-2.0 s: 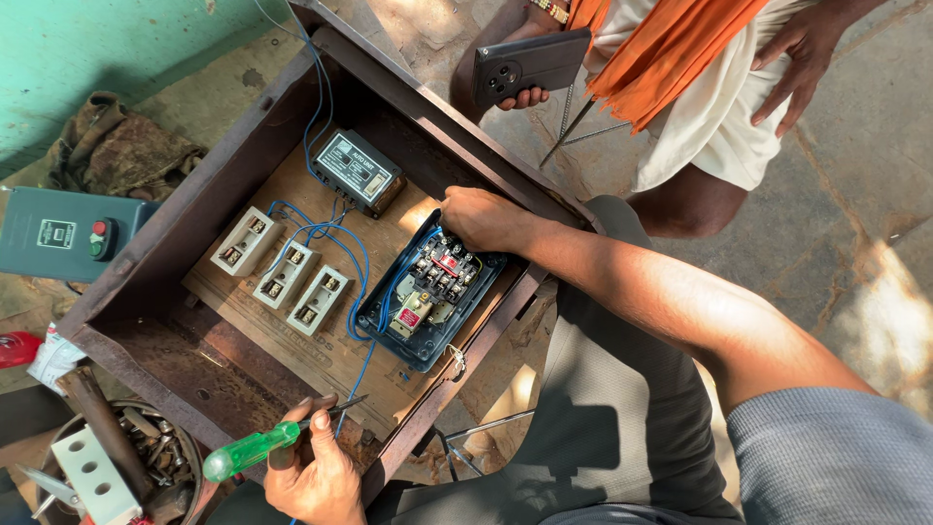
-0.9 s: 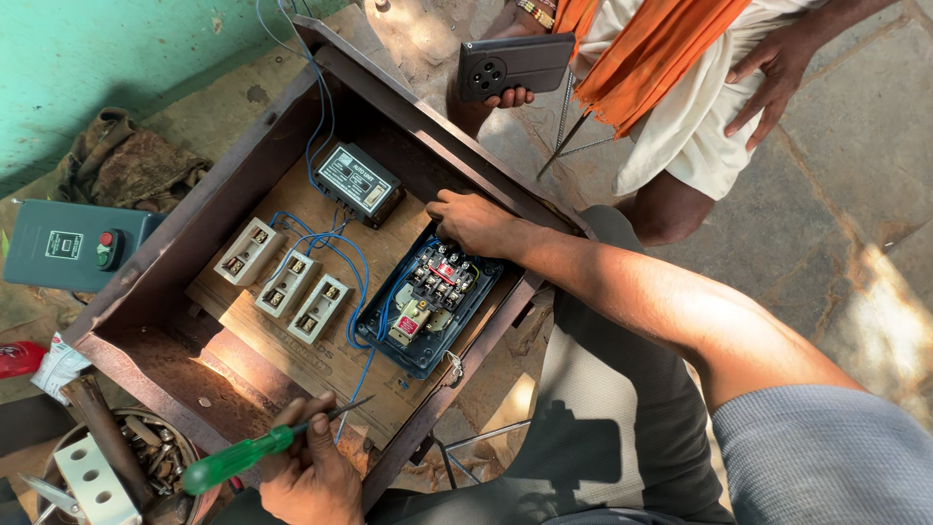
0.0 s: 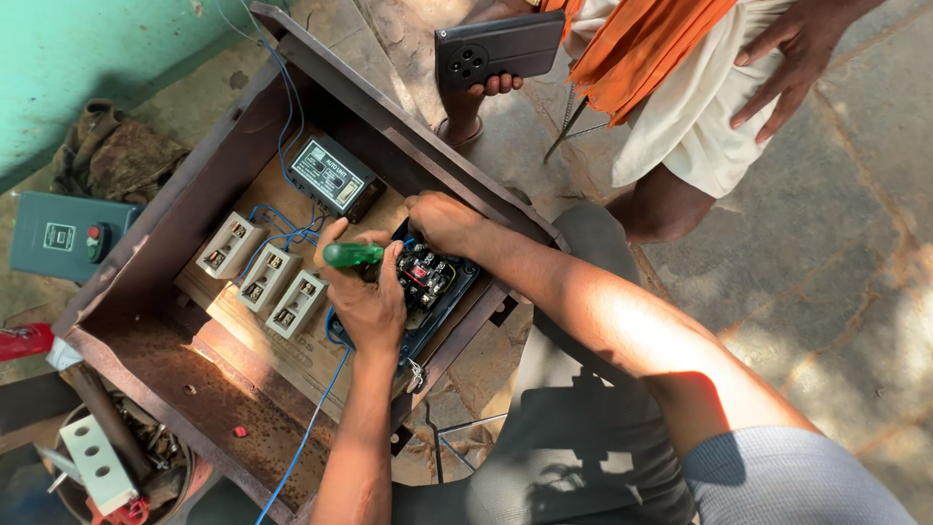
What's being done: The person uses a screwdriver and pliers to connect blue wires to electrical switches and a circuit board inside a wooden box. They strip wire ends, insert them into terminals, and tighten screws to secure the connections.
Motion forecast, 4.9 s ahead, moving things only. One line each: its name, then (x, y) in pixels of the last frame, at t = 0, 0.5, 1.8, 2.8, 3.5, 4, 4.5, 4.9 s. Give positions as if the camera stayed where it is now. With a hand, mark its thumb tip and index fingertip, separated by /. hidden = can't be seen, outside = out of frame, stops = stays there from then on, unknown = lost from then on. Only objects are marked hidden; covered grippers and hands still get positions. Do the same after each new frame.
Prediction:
green-handled screwdriver: (367, 255) (371, 253) (371, 247) (371, 238) (377, 234) (385, 235) (380, 250) (402, 245)
left hand: (394, 243)/(343, 225) (396, 242)/(355, 231) (345, 244)/(352, 236) (329, 230)/(357, 225) (343, 215)/(372, 221) (367, 214)/(385, 230) (319, 231)/(361, 237) (379, 221)/(392, 251)
right hand: (425, 231)/(416, 224) (428, 234)/(415, 223) (438, 250)/(440, 245) (428, 240)/(419, 247) (418, 233)/(413, 242) (426, 233)/(426, 238) (420, 227)/(415, 226) (412, 229)/(408, 231)

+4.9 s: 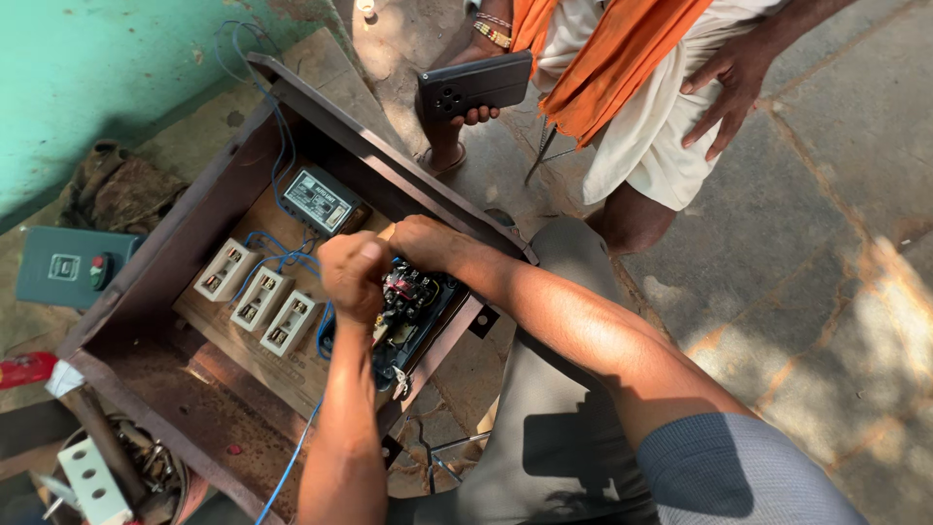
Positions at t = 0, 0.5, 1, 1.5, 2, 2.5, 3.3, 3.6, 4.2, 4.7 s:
green-handled screwdriver: (385, 262) (370, 266) (373, 267) (370, 258) (375, 275) (380, 277) (383, 278) (392, 276) (375, 278) (386, 287)
left hand: (363, 240)/(376, 268) (335, 251)/(357, 242) (329, 255)/(356, 270) (352, 238)/(364, 259) (350, 270)/(365, 287) (361, 272)/(372, 289) (370, 263)/(384, 276) (361, 259)/(388, 263) (358, 256)/(379, 278) (362, 273)/(382, 293)
right hand: (398, 250)/(394, 251) (397, 248)/(397, 250) (402, 248)/(403, 253) (403, 248)/(399, 248) (417, 252)/(412, 249) (421, 254)/(414, 252) (425, 256)/(417, 256) (423, 257)/(418, 256) (427, 253)/(421, 251) (433, 265)/(424, 254)

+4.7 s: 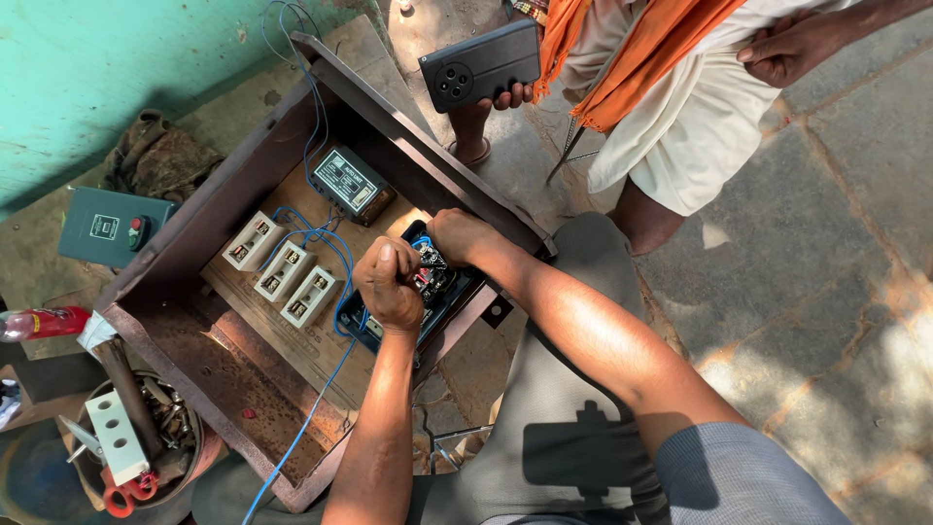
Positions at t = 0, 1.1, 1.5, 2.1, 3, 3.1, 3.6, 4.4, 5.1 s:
green-handled screwdriver: (407, 265) (431, 265) (344, 419) (169, 414) (154, 424) stops
long tangled blue wire: (299, 435) (299, 435) (299, 435) outside outside outside (99, 356) (164, 292) (140, 142)
left hand: (384, 250)/(401, 272) (423, 234)/(442, 244) (264, 422)/(293, 392) (283, 520)/(273, 516) outside/(252, 521) (209, 493)/(209, 492) (248, 293)/(247, 292) (188, 323)/(249, 308) (127, 133)/(144, 141)
right hand: (451, 254)/(443, 243) (453, 253)/(445, 243) (393, 416)/(386, 406) (187, 424)/(185, 393) (203, 511)/(195, 501) (278, 468)/(265, 459) (308, 306)/(298, 273) (306, 299)/(310, 294) (318, 272)/(324, 267)

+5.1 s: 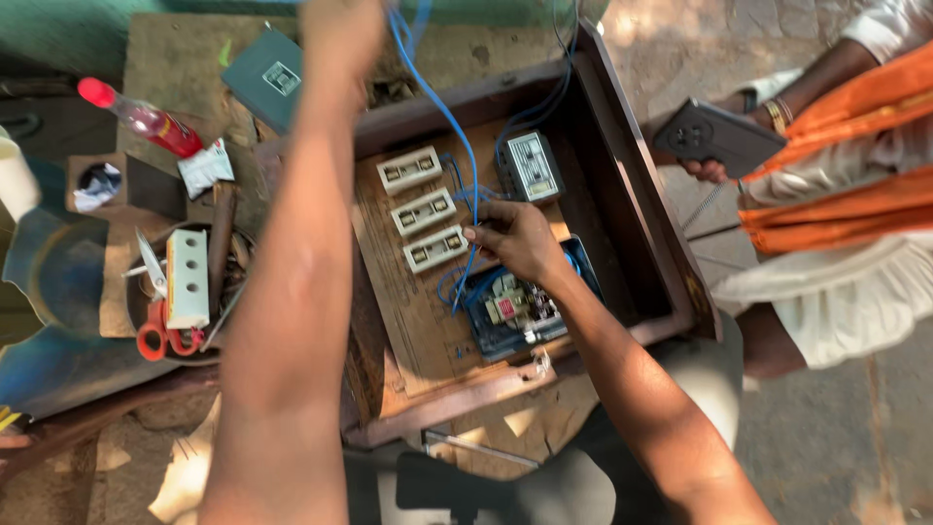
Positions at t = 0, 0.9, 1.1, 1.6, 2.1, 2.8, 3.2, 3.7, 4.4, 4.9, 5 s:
long tangled blue wire: (401, 29) (448, 60) (447, 63) (450, 57) (451, 54) (451, 57) (453, 57) (389, 72) (400, 72) (418, 72) (418, 70)
left hand: (386, 13)/(388, 28) (448, 272)/(459, 248) (449, 272)/(452, 261) (449, 274)/(454, 272) (445, 277)/(449, 274) (449, 268)/(451, 271) (457, 213)/(456, 212) (433, 246)/(436, 242) (477, 237)/(461, 221) (510, 227)/(517, 242) (511, 230)/(519, 245)
right hand: (465, 231)/(465, 229) (486, 251)/(491, 239) (480, 250)/(491, 239) (477, 232)/(484, 227) (486, 243)/(486, 230) (483, 237)/(484, 224) (478, 236)/(481, 229) (476, 237)/(480, 229) (382, 227)/(380, 216) (302, 323)/(318, 327) (302, 316)/(317, 318)

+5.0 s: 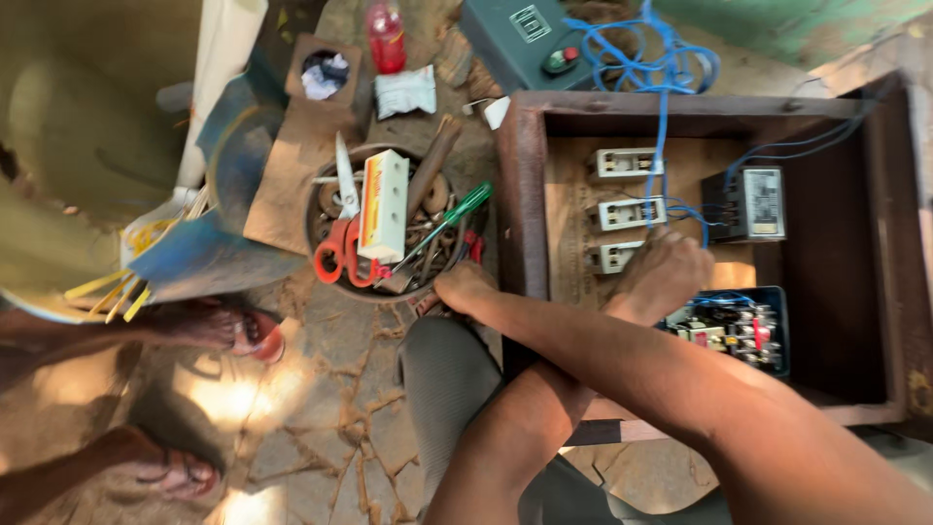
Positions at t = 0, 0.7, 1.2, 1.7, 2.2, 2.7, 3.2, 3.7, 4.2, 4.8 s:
red-handled pliers: (475, 245) (784, 383) (778, 305) (729, 300) (705, 303) (799, 344) (850, 344) (814, 348) (789, 340) (802, 332)
long tangled blue wire: (649, 61) (633, 56) (634, 55) (633, 55) (635, 58) (628, 54) stops
short blue wire piece: hidden hidden hidden hidden (617, 296) (636, 303) (663, 292) (670, 294) (668, 288) (683, 284)
left hand: (698, 258)/(695, 275) (648, 244)/(650, 237) (677, 247)/(671, 242) (680, 249)/(673, 245) (649, 220)/(657, 220) (671, 275)/(683, 250) (690, 274)/(696, 275) (703, 294)/(699, 298) (694, 296)/(691, 297) (730, 306)/(706, 298)
right hand: (435, 276)/(441, 283) (672, 426)/(664, 376) (706, 376)/(661, 301) (657, 351)/(662, 317) (642, 363)/(634, 334) (714, 395)/(679, 358) (772, 402)/(732, 354) (764, 402)/(719, 351) (768, 392)/(738, 363) (752, 380)/(719, 344)

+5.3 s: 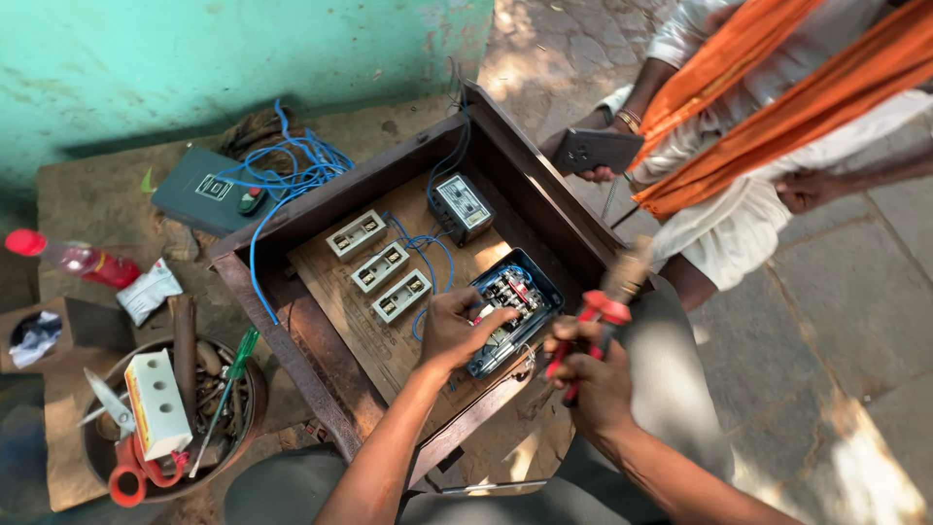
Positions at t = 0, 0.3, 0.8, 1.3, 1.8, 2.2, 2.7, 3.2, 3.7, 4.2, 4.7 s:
red-handled pliers: (604, 309) (563, 345) (537, 316) (530, 317) (519, 309) (522, 308) (516, 300) (529, 298) (326, 343) (208, 424) (195, 424)
short blue wire piece: (469, 311) (478, 303) (472, 299) (461, 293) (471, 298) (468, 296) (465, 294) (466, 296) (455, 278) (445, 259) (438, 303)
left hand: (509, 309)/(476, 325) (481, 298)/(484, 291) (475, 295)/(482, 298) (460, 287)/(466, 296) (478, 297)/(479, 301) (477, 295)/(480, 302) (488, 295)/(484, 300) (493, 284)/(462, 313) (460, 268)/(456, 270) (448, 263)/(451, 257) (439, 292)/(441, 285)
right hand: (565, 370)/(560, 334) (581, 403)/(545, 358) (562, 372)/(526, 336) (558, 370)/(522, 336) (560, 355)/(513, 332) (557, 345)/(542, 350) (548, 339)/(523, 326) (550, 349)/(510, 313) (390, 400)/(342, 369) (207, 444)/(217, 416) (459, 299)/(430, 269)

